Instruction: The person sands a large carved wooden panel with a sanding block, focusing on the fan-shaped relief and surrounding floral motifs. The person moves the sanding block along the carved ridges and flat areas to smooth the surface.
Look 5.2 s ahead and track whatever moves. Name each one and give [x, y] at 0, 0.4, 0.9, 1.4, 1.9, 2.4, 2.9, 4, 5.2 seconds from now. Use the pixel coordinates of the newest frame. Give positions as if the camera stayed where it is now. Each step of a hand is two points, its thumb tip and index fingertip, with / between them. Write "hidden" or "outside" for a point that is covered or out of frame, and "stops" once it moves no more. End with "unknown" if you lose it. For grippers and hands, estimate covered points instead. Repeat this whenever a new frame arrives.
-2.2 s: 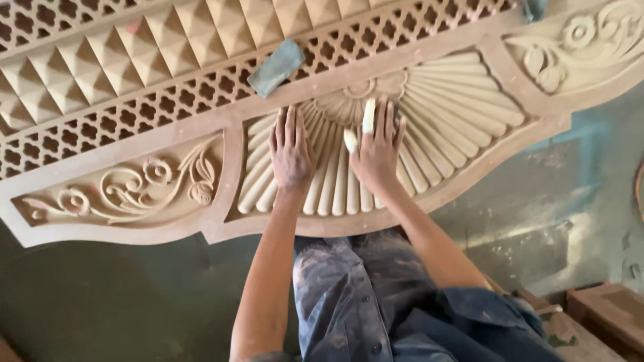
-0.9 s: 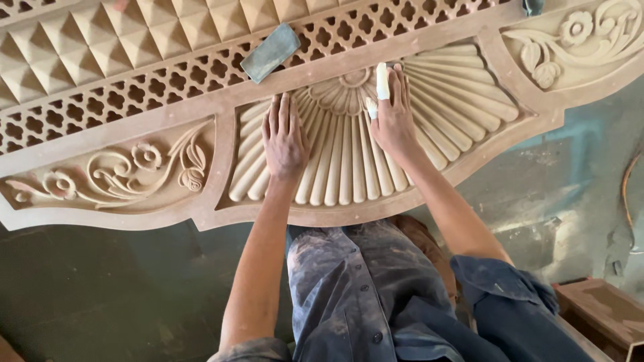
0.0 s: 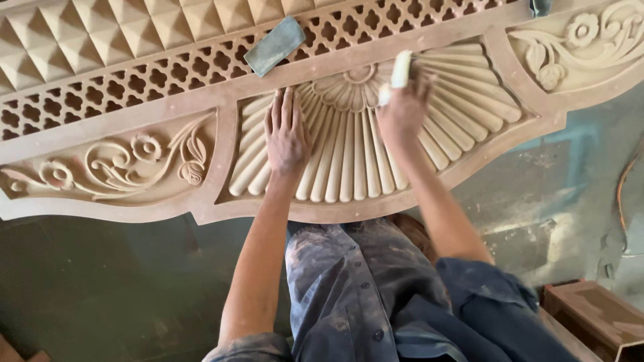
small folded grey sandpaper piece: [416, 68] [389, 89] hidden hidden hidden hidden hidden hidden [235, 110]
left hand: [301, 120]/[292, 95] [305, 118]/[297, 95] [301, 122]/[291, 92] [300, 126]/[287, 95] [301, 125]/[289, 95] [290, 126]/[271, 105] [289, 123]/[267, 104] [263, 130]/[231, 125] [260, 131]/[231, 126]
right hand: [382, 101]/[397, 63] [367, 113]/[380, 80] [364, 99]/[349, 80] [338, 83]/[322, 69] [346, 90]/[335, 83] [340, 86]/[337, 80] [335, 82]/[335, 83] [276, 100]/[272, 97] [254, 106]/[257, 106]

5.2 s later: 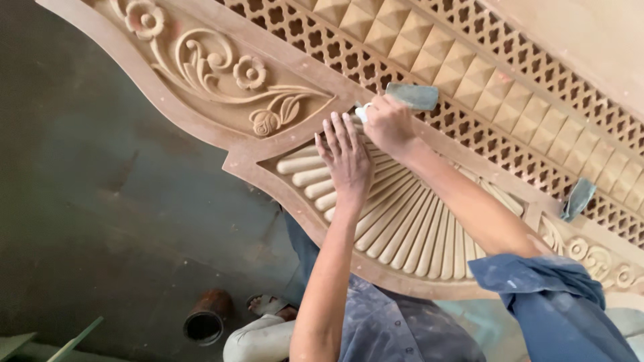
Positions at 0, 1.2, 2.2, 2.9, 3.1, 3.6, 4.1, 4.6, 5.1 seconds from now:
small folded grey sandpaper piece: [356, 109] hidden hidden [523, 191] [538, 204] [519, 180] [505, 181] hidden hidden
left hand: [360, 139]/[346, 116] [420, 158]/[407, 134] [425, 157]/[413, 131] [421, 157]/[410, 131] [440, 166]/[430, 148] [520, 179]/[510, 179] [506, 182]/[507, 175] [511, 185]/[518, 183] [526, 194]/[530, 191]
right hand: [374, 118]/[377, 120] [486, 190]/[490, 191] [489, 186]/[491, 183] [524, 198]/[523, 201] [534, 212]/[534, 216] [536, 219]/[527, 211] [545, 238]/[545, 227] [522, 232]/[550, 241] [528, 230]/[548, 243]

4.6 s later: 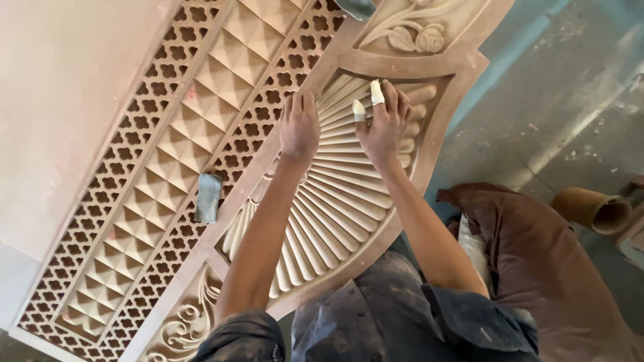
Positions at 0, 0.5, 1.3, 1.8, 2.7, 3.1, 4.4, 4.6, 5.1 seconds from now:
left hand: [313, 103]/[313, 93] [328, 83]/[325, 78] [329, 84]/[323, 81] [330, 81]/[328, 68] [307, 120]/[306, 109] [283, 161]/[280, 167] [450, 82]/[443, 78] [444, 91]/[444, 85] [445, 76]/[446, 65]
right hand: [362, 113]/[376, 87] [360, 108]/[381, 85] [358, 108]/[378, 87] [357, 104]/[380, 83] [361, 109]/[383, 86] [357, 112]/[377, 85] [615, 168]/[609, 155] [631, 182]/[624, 169] outside

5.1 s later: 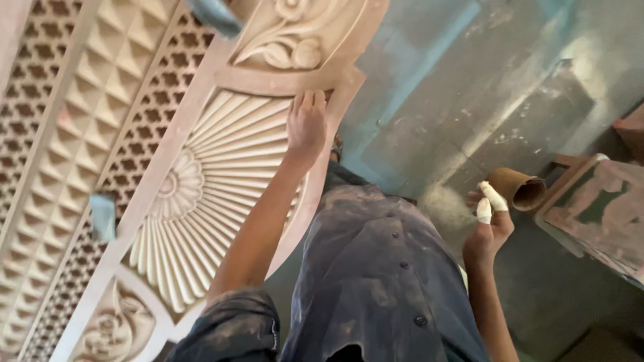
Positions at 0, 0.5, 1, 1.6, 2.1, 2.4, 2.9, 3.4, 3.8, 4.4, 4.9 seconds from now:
left hand: [321, 91]/[321, 80] [323, 99]/[314, 97] [302, 117]/[304, 121] [262, 126]/[257, 127] [280, 127]/[268, 134] [287, 135]/[276, 146] [289, 137]/[281, 152] [292, 141]/[283, 154] [291, 142]/[284, 153] [297, 147]/[288, 163] [301, 152]/[293, 167]
right hand: [483, 192]/[481, 178] [497, 200]/[495, 184] [336, 121]/[332, 103] [246, 97]/[232, 105] [257, 99]/[253, 112] [272, 94]/[271, 116] [279, 91]/[279, 108] [264, 77]/[270, 95] [287, 83]/[290, 100] [322, 74]/[325, 98] [316, 91]/[319, 113]

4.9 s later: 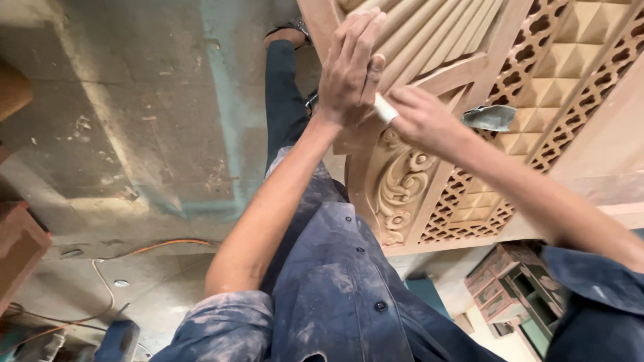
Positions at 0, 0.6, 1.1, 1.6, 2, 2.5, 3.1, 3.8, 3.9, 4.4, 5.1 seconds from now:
small folded grey sandpaper piece: hidden hidden hidden [471, 53] [451, 85] [439, 185] [442, 154] [401, 108] [405, 106] [426, 98] [432, 83]
left hand: [379, 55]/[378, 17] [381, 55]/[380, 18] [380, 55]/[378, 17] [383, 52]/[382, 15] [408, 73]/[407, 65] [430, 195]/[440, 179] [431, 136]/[434, 126] [464, 44]/[484, 28] [466, 49]/[489, 34] [464, 53]/[487, 35] [461, 45]/[483, 30]
right hand: [387, 125]/[372, 107] [382, 137]/[371, 125] [416, 104]/[409, 92] [479, 70]/[467, 53] [460, 85]/[479, 57] [435, 194]/[468, 173] [443, 162]/[469, 154] [383, 115]/[417, 106] [380, 120]/[415, 111] [412, 103]/[426, 104] [402, 91]/[435, 82]

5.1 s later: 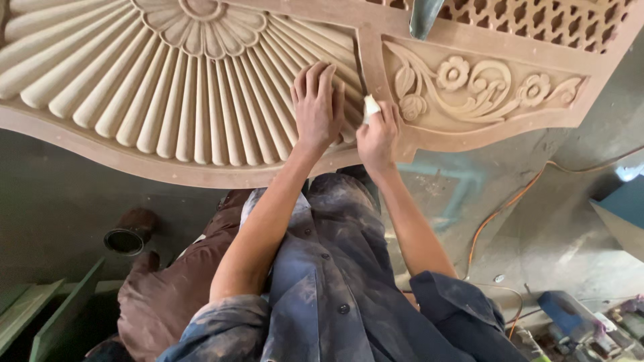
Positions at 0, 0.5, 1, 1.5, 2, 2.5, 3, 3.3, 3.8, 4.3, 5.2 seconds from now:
small folded grey sandpaper piece: [366, 97] [361, 70] [354, 41] hidden hidden hidden hidden hidden [377, 121] [378, 126] [382, 132]
left hand: [339, 87]/[331, 67] [334, 80]/[330, 62] [336, 84]/[330, 62] [357, 35]/[351, 33] [359, 76]/[354, 57] [360, 60]/[357, 44] [353, 65]/[350, 40] [372, 106]/[369, 102] [380, 129]/[376, 122] [379, 131]/[376, 126] [392, 142]/[386, 137]
right hand: [366, 123]/[365, 98] [359, 100]/[360, 72] [357, 61]/[367, 44] [411, 52]/[429, 25] [406, 50]/[423, 23] [403, 56]/[424, 24] [402, 57]/[422, 26] [402, 57]/[420, 26] [402, 57]/[418, 28] [394, 69]/[391, 50] [395, 71]/[394, 52]

